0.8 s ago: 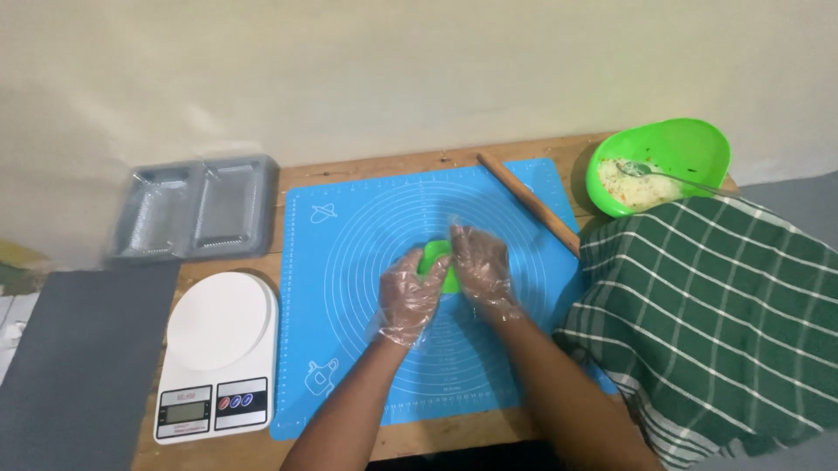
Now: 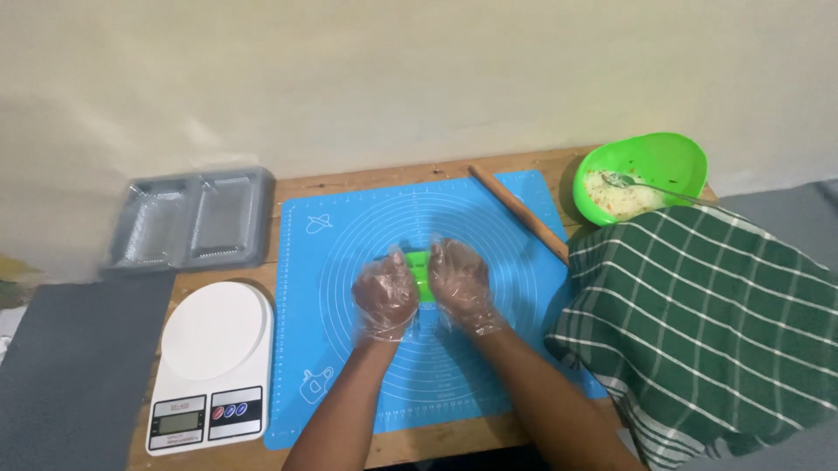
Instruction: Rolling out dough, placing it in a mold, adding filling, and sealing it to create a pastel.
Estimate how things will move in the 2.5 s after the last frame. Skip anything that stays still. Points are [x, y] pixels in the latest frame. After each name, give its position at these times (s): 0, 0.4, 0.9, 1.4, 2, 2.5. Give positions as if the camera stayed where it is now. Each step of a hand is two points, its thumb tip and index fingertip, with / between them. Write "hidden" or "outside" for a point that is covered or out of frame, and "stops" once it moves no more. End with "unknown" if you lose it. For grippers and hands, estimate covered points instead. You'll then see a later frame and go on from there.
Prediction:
green plastic pastel mold: [419, 275] [417, 278] [418, 248] [411, 251] [407, 257] [411, 248]
left hand: [402, 252]/[404, 265] [385, 250]/[371, 261] [442, 259]/[394, 219] [427, 263]/[396, 224] [358, 248]/[357, 232] [406, 258]/[375, 237]
right hand: [433, 240]/[440, 263] [437, 238]/[423, 251] [433, 256]/[431, 249] [418, 267]/[416, 258] [439, 251]/[435, 248] [419, 259]/[428, 251]

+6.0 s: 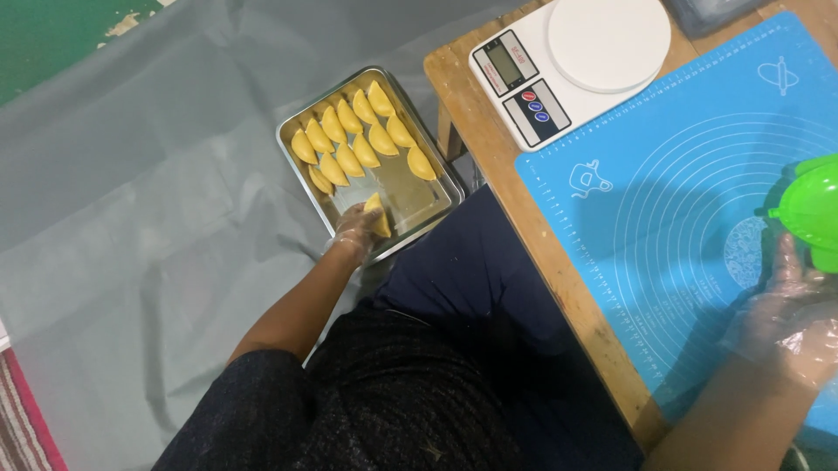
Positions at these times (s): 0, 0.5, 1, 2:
yellow half-moon pastel: [377, 215] [382, 191] [401, 176] [405, 172]
left hand: [380, 209]/[370, 203] [384, 188]/[379, 186] [394, 157]/[386, 168] [399, 160]/[391, 168]

